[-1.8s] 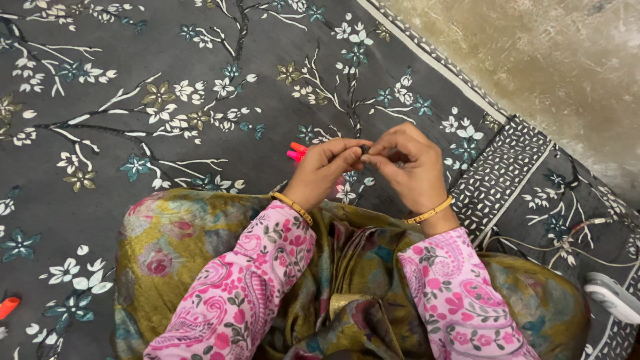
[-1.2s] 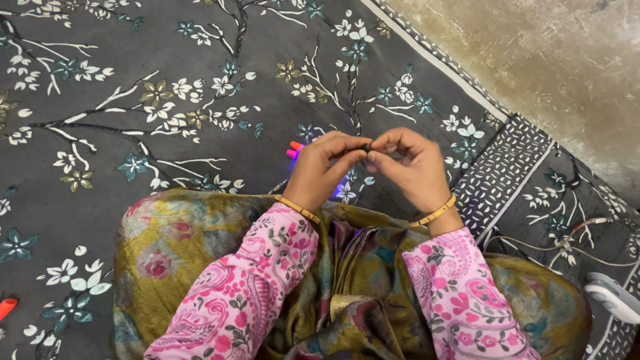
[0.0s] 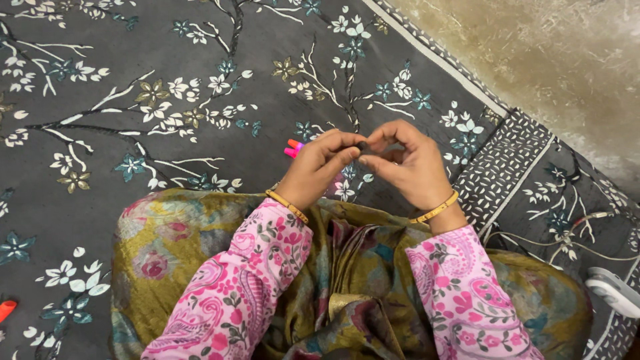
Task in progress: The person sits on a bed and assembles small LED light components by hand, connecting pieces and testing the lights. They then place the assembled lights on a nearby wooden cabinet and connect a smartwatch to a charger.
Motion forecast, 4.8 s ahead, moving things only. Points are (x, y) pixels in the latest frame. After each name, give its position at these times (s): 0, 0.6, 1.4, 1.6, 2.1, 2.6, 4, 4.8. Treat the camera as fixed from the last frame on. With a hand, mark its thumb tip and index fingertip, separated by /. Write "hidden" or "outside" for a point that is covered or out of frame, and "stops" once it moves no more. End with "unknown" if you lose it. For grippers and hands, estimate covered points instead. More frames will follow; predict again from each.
left hand: (355, 152)/(364, 142) (359, 160)/(365, 146) (353, 151)/(360, 142) (353, 151)/(359, 143) (351, 153)/(358, 142) (351, 158)/(355, 146) (354, 151)/(365, 160) (351, 152)/(361, 154)
right hand: (367, 160)/(372, 141) (369, 161)/(377, 153) (367, 156)/(389, 135) stops

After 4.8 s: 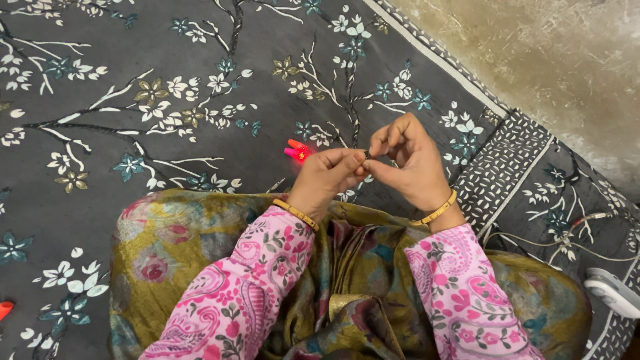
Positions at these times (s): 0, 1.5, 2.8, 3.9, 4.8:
small black LED housing: (367, 155) (358, 148) (356, 131) hidden (373, 117)
left hand: (355, 156)/(365, 158) (348, 152)/(357, 144) (342, 131)/(360, 131) (343, 96)/(352, 118) (369, 114)/(357, 130)
right hand: (370, 164)/(393, 144) (370, 154)/(369, 151) (368, 141)/(367, 130) (366, 140)/(369, 135) (374, 131)/(380, 122)

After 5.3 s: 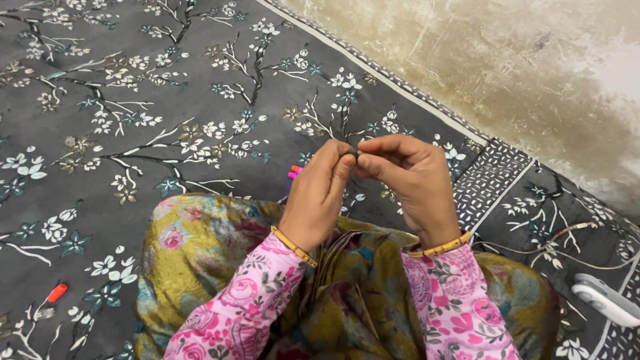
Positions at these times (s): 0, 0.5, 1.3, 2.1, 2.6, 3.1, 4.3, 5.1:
small black LED housing: (357, 154) (353, 152) (357, 157) (346, 160) (297, 116) (356, 154) (366, 154) hidden
left hand: (350, 157)/(350, 156) (352, 155)/(350, 150) (356, 160)/(355, 155) (345, 161)/(347, 158) (289, 119)/(303, 119) (344, 154)/(359, 166) (354, 150)/(367, 165) (342, 181)/(355, 186)
right hand: (368, 159)/(365, 145) (361, 159)/(369, 148) (364, 166)/(378, 145) (353, 168)/(377, 148) (340, 187)/(357, 169) (360, 163)/(364, 151) (372, 165)/(372, 150) (354, 185)/(353, 182)

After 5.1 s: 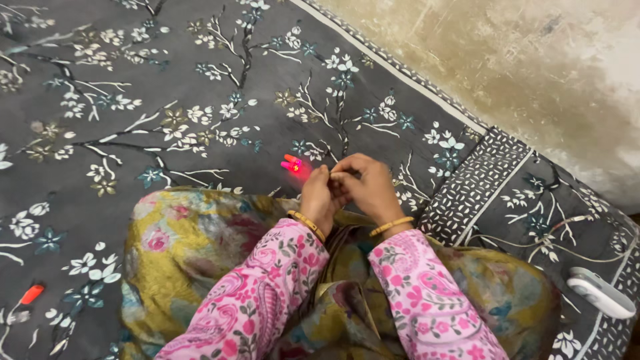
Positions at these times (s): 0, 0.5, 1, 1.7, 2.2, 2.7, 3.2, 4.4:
left hand: (323, 168)/(336, 173) (333, 185)/(340, 187) (345, 174)/(349, 177) (338, 170)/(337, 176) (322, 161)/(328, 166) (333, 162)/(334, 172) (345, 166)/(350, 167) (348, 162)/(349, 162)
right hand: (336, 173)/(335, 169) (348, 191)/(346, 188) (359, 186)/(363, 183) (367, 178)/(364, 173) (359, 189)/(364, 184) (364, 168)/(360, 170) (358, 165)/(357, 163) (360, 169)/(362, 163)

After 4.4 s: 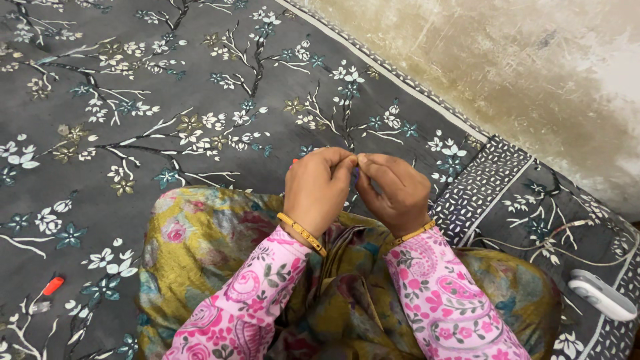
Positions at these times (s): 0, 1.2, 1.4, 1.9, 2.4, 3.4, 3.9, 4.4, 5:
small black LED housing: hidden (338, 174) (337, 163) (367, 154) (385, 151) (381, 147) (372, 148) (376, 152) (387, 152)
left hand: (350, 160)/(352, 161) (335, 135)/(348, 145) (324, 144)/(340, 136) (357, 152)/(373, 135) (381, 163)/(382, 141) (375, 157)/(373, 138) (363, 157)/(360, 151) (366, 159)/(367, 146) (373, 160)/(377, 152)
right hand: (361, 167)/(363, 161) (372, 149)/(371, 143) (378, 149)/(378, 141) (377, 157)/(377, 148) (405, 152)/(400, 142) (404, 152)/(393, 148) (399, 153)/(385, 155) (398, 154)/(386, 155) (403, 155)/(392, 156)

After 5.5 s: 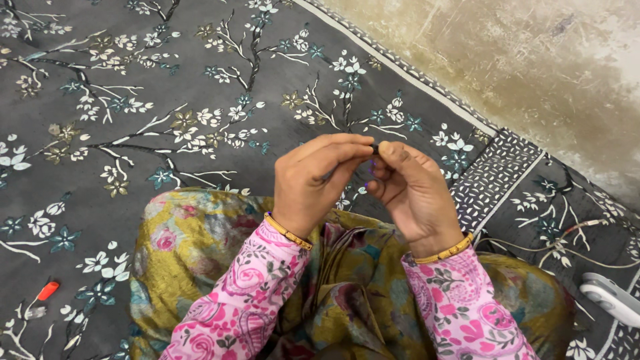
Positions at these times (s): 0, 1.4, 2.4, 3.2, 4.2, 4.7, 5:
small black LED housing: (375, 148) (326, 147) (332, 156) (311, 157) (355, 155) (366, 156) (365, 156)
tiny silver button battery: hidden hidden hidden (331, 149) (360, 160) (372, 161) (368, 161)
left hand: (359, 155)/(365, 147) (322, 154)/(327, 140) (328, 162)/(330, 150) (306, 162)/(310, 149) (345, 163)/(351, 141) (356, 165)/(362, 143) (356, 166)/(361, 143)
right hand: (393, 146)/(384, 154) (371, 152)/(365, 154) (349, 188)/(352, 185) (338, 148)/(335, 143) (366, 165)/(364, 152) (378, 167)/(376, 156) (378, 167)/(376, 156)

